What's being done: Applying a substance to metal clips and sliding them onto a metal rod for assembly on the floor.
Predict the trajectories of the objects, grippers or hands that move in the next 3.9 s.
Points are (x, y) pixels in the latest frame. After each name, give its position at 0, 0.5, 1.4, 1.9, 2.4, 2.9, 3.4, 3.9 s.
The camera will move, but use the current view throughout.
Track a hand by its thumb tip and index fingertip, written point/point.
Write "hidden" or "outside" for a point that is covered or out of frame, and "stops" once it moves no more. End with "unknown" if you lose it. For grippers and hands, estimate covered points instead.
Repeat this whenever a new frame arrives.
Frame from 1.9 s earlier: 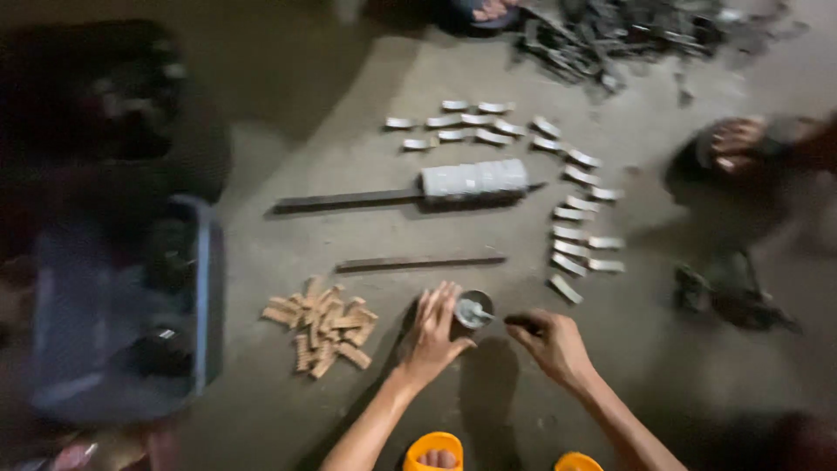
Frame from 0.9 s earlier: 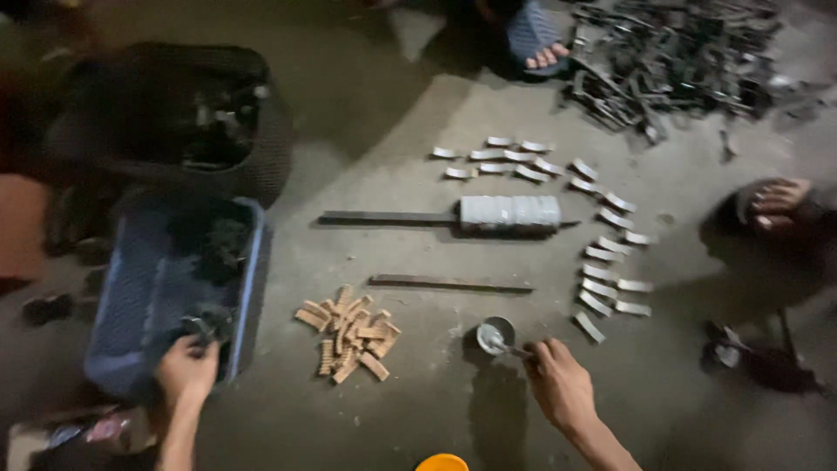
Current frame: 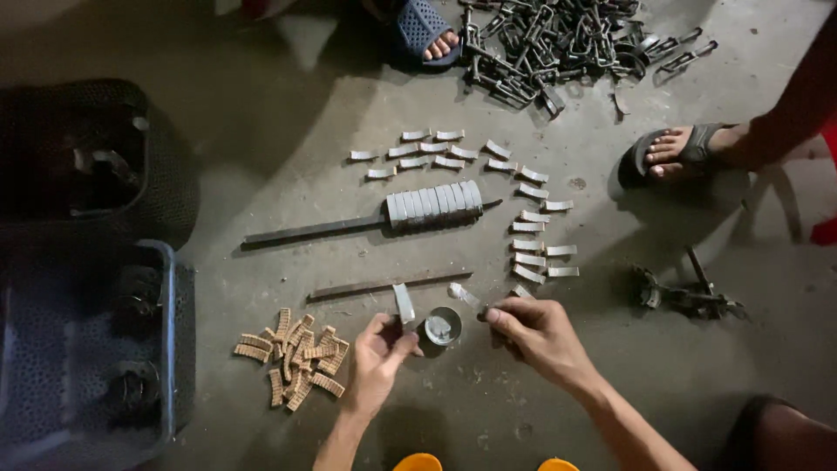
small metal spatula with dark handle: (473, 304) (467, 320) (477, 336) (486, 331) (494, 318) (478, 323) (489, 314) (485, 318)
curved metal clip: (404, 306) (432, 320) (446, 336) (457, 352) (357, 230) (374, 205) (382, 208) (382, 208)
left hand: (415, 341)/(412, 331) (443, 361)/(439, 345) (447, 376)/(442, 358) (449, 396)/(445, 372) (364, 251)/(365, 242) (374, 239)/(374, 226) (132, 387)/(117, 389) (105, 401)/(115, 396)
right hand: (491, 319)/(483, 326) (480, 331)/(475, 334) (490, 346)/(494, 359) (499, 340)/(496, 352) (506, 335)/(497, 334) (492, 337)/(486, 343) (501, 327)/(499, 320) (489, 334)/(491, 318)

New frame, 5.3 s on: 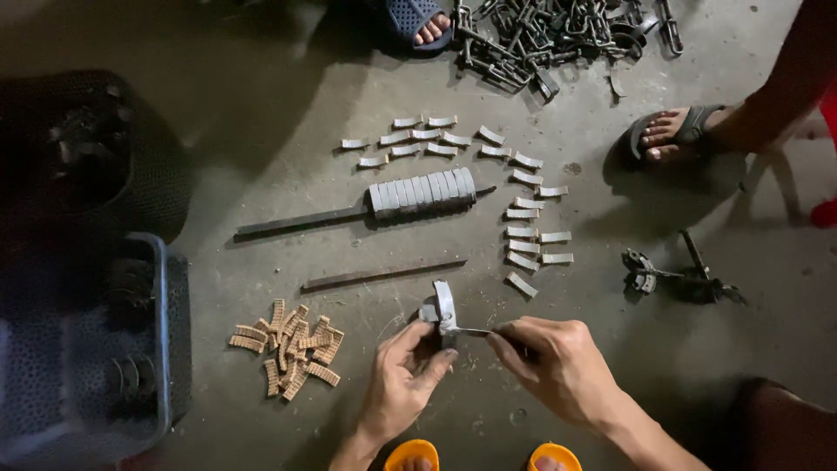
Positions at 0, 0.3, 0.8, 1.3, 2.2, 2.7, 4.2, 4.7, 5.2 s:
small metal spatula with dark handle: (481, 334) (478, 326) (487, 322) (511, 291) (471, 292) (484, 299) (505, 345) (506, 329) (512, 323)
curved metal clip: (445, 311) (447, 318) (457, 341) (381, 258) (370, 195) stops
curved metal clip: hidden hidden hidden hidden (115, 375) (159, 371) (469, 313) (478, 323) (487, 344)
left hand: (455, 356)/(447, 347) (451, 361)/(445, 348) (448, 379)/(453, 364) (391, 288)/(394, 283) (173, 342)/(166, 337) (166, 388)/(155, 374) (481, 363)/(469, 346) (483, 370)/(470, 348) (479, 386)/(470, 364)
right hand: (494, 347)/(492, 346) (491, 337)/(493, 345) (500, 334)/(495, 338) (524, 316)/(517, 301) (488, 307)/(486, 308) (497, 322)/(499, 311) (523, 356)/(519, 354) (520, 339)/(527, 354) (525, 333)/(526, 346)

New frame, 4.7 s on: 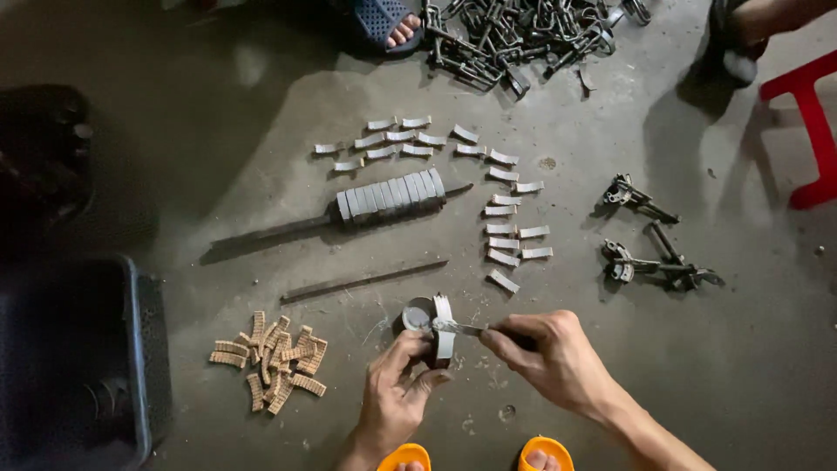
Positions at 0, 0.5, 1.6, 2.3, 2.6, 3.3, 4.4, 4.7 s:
small metal spatula with dark handle: (473, 332) (481, 325) (465, 293) (451, 292) (443, 308) (464, 304) (471, 320) (474, 312)
curved metal clip: (443, 328) (454, 349) (333, 205) stops
curved metal clip: hidden hidden hidden (71, 407) (91, 428) (408, 291) (439, 302) (445, 316)
left hand: (452, 375)/(438, 354) (450, 391)/(440, 370) (337, 229)/(326, 218) (92, 426)/(82, 411) (118, 427)/(99, 417) (420, 340)/(418, 316) (447, 350)/(436, 332) (444, 362)/(439, 339)
right hand: (487, 342)/(494, 356) (494, 336)/(495, 348) (479, 315)/(474, 297) (466, 304)/(464, 292) (462, 329)/(453, 308) (479, 317)/(473, 327) (484, 330)/(483, 330) (490, 323)/(484, 328)

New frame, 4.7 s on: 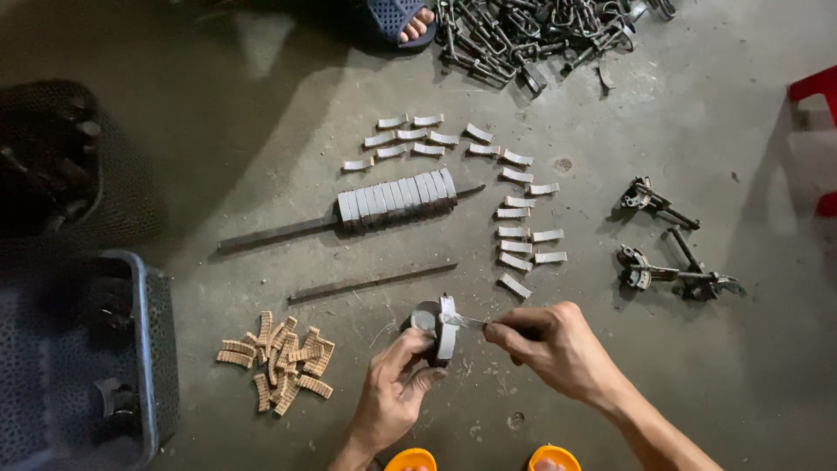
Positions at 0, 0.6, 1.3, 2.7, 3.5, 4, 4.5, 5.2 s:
small metal spatula with dark handle: (476, 323) (508, 284) (470, 308) (460, 306) (478, 320) (470, 339) (480, 330) (495, 294)
curved metal clip: (446, 330) (435, 321) (327, 213) (345, 204) stops
curved metal clip: hidden hidden hidden (333, 340) (433, 312) (440, 318) (453, 340) (396, 283)
left hand: (445, 374)/(440, 351) (422, 355)/(429, 335) (325, 248)/(322, 229) (340, 363)/(334, 339) (445, 356)/(439, 342) (451, 364)/(439, 348) (451, 381)/(449, 362) (399, 319)/(401, 304)
right hand: (492, 335)/(487, 340) (516, 302)/(504, 308) (485, 317)/(480, 327) (472, 316)/(467, 330) (494, 335)/(492, 339) (487, 347)/(493, 355) (496, 338)/(494, 349) (511, 313)/(502, 314)

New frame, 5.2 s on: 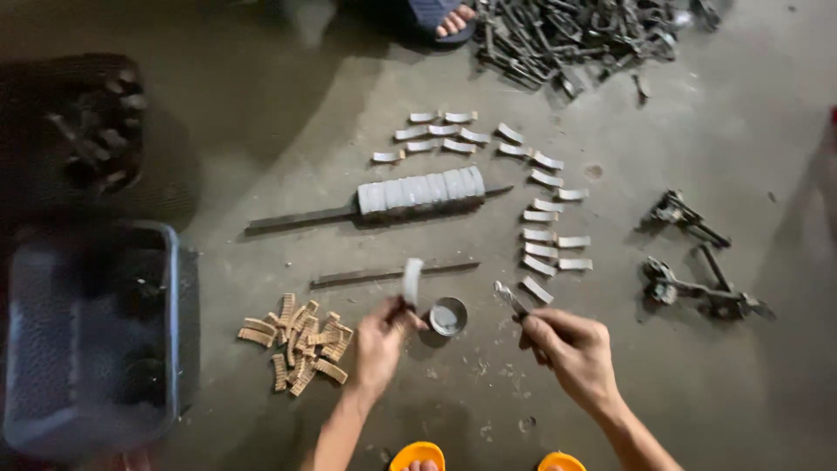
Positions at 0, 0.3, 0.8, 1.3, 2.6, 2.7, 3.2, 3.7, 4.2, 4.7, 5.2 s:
small metal spatula with dark handle: (514, 304) (495, 317) (486, 303) (485, 309) (492, 342) (497, 336) (504, 338) (497, 350) (502, 337) (552, 300) (522, 322)
curved metal clip: (412, 283) (347, 205) (358, 200) stops
curved metal clip: hidden hidden hidden (148, 380) (461, 322) (459, 321) (461, 323) (468, 326) (476, 346) (472, 339) (331, 211)
left hand: (412, 320)/(415, 304) (353, 231)/(351, 221) (267, 290)/(262, 282) (178, 388)/(150, 420) (473, 368)/(464, 355) (470, 367)/(460, 358) (466, 366)/(465, 361) (473, 371)/(468, 358) (461, 385)/(470, 365) (465, 378)/(469, 366) (341, 237)/(331, 223)
right hand: (530, 325)/(520, 324) (507, 334)/(499, 337) (503, 317)/(501, 325) (493, 326)/(492, 314) (509, 354)/(504, 363) (516, 350)/(507, 352) (522, 352)/(516, 356) (512, 360)/(511, 363) (520, 349)/(514, 358) (564, 309)/(551, 314) (534, 329)/(523, 337)

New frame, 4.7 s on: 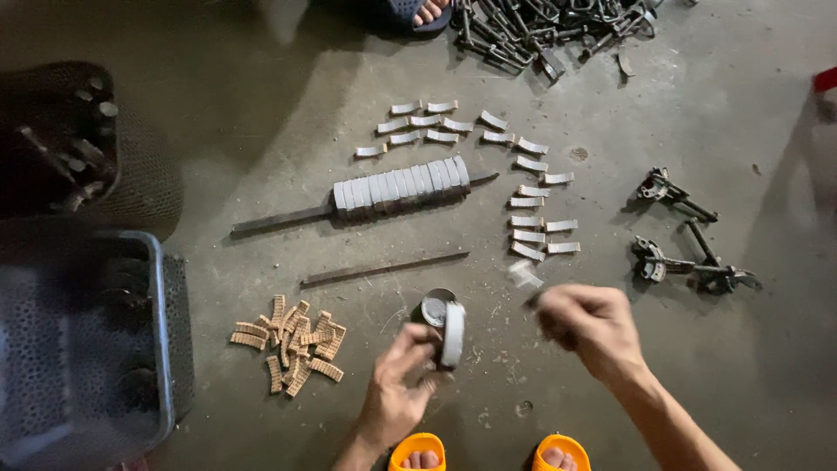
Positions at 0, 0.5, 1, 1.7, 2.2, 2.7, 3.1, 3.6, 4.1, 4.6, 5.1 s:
small metal spatula with dark handle: (534, 290) (509, 314) (487, 297) (473, 302) (477, 319) (464, 348) (483, 339) (480, 340) (495, 332) (524, 300) (488, 297)
curved metal clip: (452, 335) (313, 212) (333, 201) stops
curved metal clip: hidden hidden hidden (143, 383) (379, 316) (444, 326) (439, 323) (449, 331) (463, 354) (337, 250) (332, 202)
left hand: (450, 373)/(454, 362) (326, 237)/(316, 224) (268, 284)/(270, 279) (148, 389)/(138, 398) (387, 367)/(367, 325) (455, 378)/(447, 353) (449, 374)/(443, 350) (455, 378)/(444, 359) (448, 395)/(451, 374) (349, 280)/(353, 274) (331, 237)/(329, 221)
right hand: (546, 299)/(533, 305) (521, 321)/(510, 329) (504, 309)/(502, 318) (479, 318)/(483, 304) (492, 332)/(487, 343) (478, 357)/(478, 370) (499, 351)/(498, 356) (496, 354)/(497, 358) (505, 344)/(509, 356) (533, 307)/(523, 321) (499, 305)/(494, 321)

